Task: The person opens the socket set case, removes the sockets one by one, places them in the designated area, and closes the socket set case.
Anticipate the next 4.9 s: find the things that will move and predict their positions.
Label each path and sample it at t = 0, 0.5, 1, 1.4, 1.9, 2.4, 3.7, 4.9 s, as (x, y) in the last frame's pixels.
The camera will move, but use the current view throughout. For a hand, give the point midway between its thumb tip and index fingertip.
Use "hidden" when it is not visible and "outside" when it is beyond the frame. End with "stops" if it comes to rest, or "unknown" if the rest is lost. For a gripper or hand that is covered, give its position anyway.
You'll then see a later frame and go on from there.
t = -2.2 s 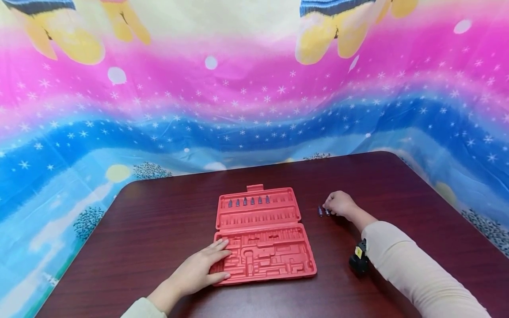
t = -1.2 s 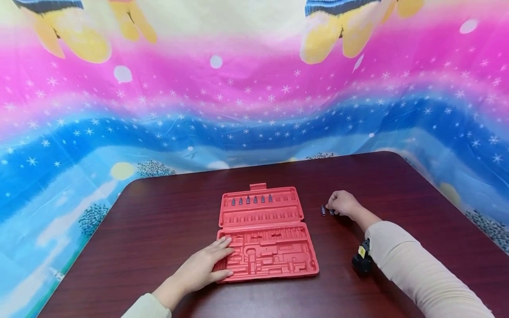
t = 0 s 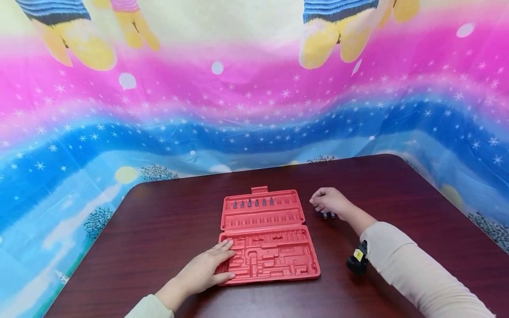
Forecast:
right hand: (315, 200) (299, 198) (284, 196) (275, 195) (272, 194) (271, 196) (271, 196) (272, 192)

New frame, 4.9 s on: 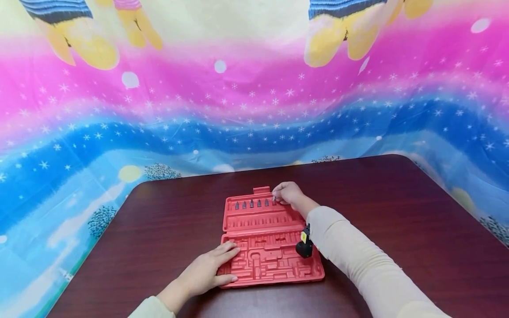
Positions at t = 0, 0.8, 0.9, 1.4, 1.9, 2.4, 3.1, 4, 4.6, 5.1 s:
small metal bit socket: (274, 199) (279, 201) (281, 202) (293, 203) (306, 203) (328, 203) (343, 208) (344, 214) stops
right hand: (275, 193) (280, 198) (282, 199) (295, 200) (308, 199) (330, 199) (345, 205) (347, 212) stops

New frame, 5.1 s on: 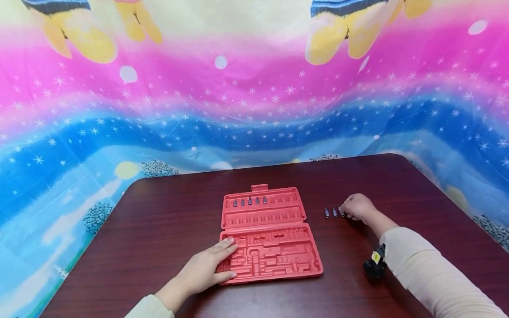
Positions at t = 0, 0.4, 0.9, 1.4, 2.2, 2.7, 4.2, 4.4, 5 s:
right hand: (344, 210) (345, 207) (332, 204) (307, 200) (280, 195) (269, 192) (264, 193) stops

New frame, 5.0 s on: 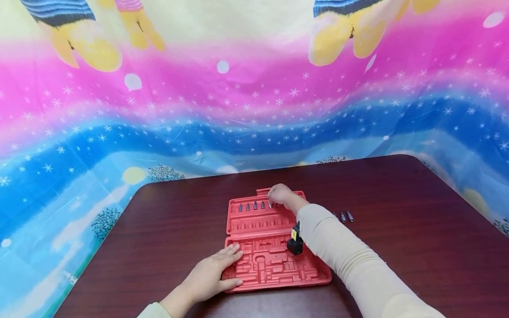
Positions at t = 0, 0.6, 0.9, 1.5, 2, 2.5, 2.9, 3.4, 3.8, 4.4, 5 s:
small metal bit socket: (270, 204) (270, 203) (269, 196) (282, 197) (304, 199) (325, 202) (341, 205) (358, 213) (359, 216) stops
right hand: (271, 200) (272, 200) (271, 194) (284, 194) (307, 195) (328, 198) (344, 201) (360, 207) (361, 213) stops

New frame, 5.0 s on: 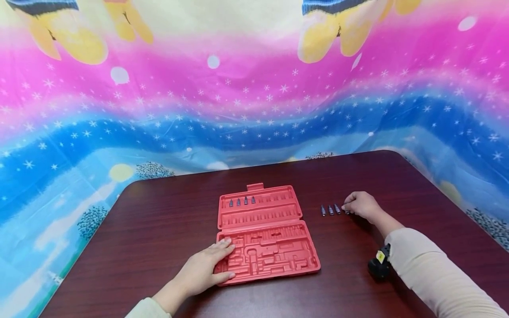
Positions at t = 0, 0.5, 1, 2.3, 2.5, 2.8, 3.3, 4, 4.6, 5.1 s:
right hand: (347, 207) (347, 208) (346, 207) (317, 194) (305, 195) (288, 195) (270, 195) (254, 191) stops

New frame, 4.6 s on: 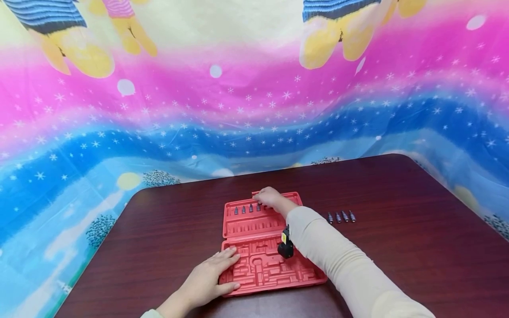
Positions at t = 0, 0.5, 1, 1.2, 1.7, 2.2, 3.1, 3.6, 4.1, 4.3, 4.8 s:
small metal bit socket: (258, 208) (258, 207) (259, 207) (259, 207) (258, 204) (261, 200) (291, 197) (319, 199) (339, 199) (347, 202) (360, 211)
right hand: (256, 200) (257, 197) (259, 203) (259, 205) (259, 200) (262, 196) (293, 194) (321, 195) (342, 194) (351, 196) (363, 206)

